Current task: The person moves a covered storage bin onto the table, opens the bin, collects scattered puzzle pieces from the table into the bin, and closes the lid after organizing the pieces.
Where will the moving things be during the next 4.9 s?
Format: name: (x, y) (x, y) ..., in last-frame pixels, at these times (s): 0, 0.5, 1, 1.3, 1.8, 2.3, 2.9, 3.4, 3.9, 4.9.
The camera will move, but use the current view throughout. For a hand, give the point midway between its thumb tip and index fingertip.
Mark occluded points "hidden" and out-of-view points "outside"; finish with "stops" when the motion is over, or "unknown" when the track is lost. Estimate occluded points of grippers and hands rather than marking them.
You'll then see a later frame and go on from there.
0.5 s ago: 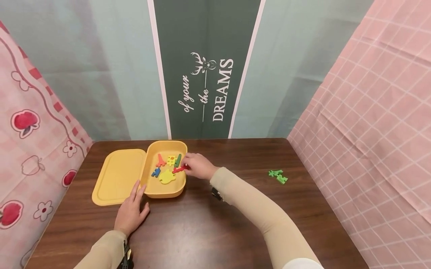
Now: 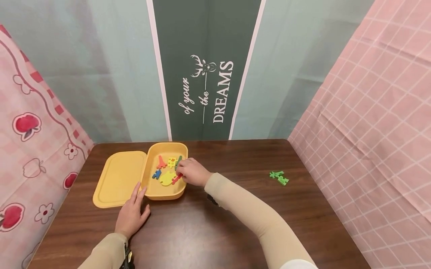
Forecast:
right hand: (182, 178) (180, 180) (182, 182) (185, 177) (214, 168) (225, 167) (242, 165) (254, 168) (263, 170) (276, 174)

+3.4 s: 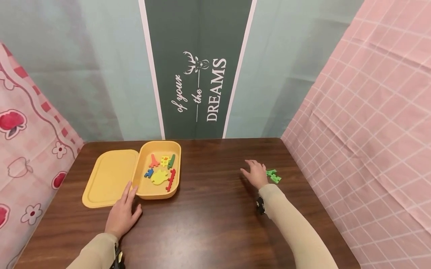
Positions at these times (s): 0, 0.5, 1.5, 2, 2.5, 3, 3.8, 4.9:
green tree-shaped puzzle piece: (271, 172) (271, 172) (271, 172) (271, 172) (264, 174) (265, 173) (262, 164) (246, 162)
right hand: (248, 166) (257, 169) (269, 172) (268, 174) (268, 177) (268, 178) (263, 171) (246, 168)

